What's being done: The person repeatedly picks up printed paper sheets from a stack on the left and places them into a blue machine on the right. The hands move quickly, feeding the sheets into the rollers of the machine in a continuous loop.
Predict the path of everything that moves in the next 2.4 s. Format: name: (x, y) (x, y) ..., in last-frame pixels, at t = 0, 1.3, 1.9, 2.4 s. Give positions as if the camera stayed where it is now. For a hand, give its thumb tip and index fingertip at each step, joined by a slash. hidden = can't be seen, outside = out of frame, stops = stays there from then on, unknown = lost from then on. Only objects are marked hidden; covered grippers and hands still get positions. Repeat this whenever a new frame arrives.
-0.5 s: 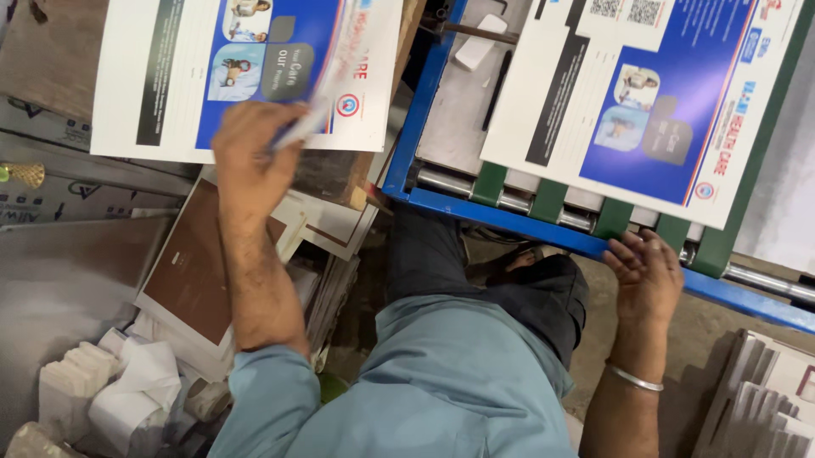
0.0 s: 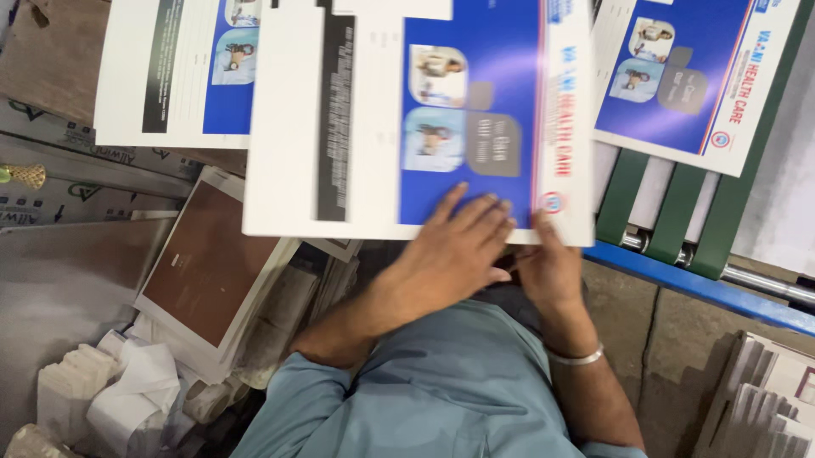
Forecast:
blue and white printed sheet: (420, 95) (618, 175) (631, 123) (641, 84)
blue and white printed sheet: (181, 64) (266, 61) (258, 72) (329, 62)
left hand: (502, 276)/(506, 219) (355, 154)/(355, 122) (354, 156)/(353, 127) (312, 146)/(320, 105)
right hand: (543, 216)/(543, 192) (669, 317)/(686, 306) (691, 244)/(694, 231) (646, 252)/(638, 241)

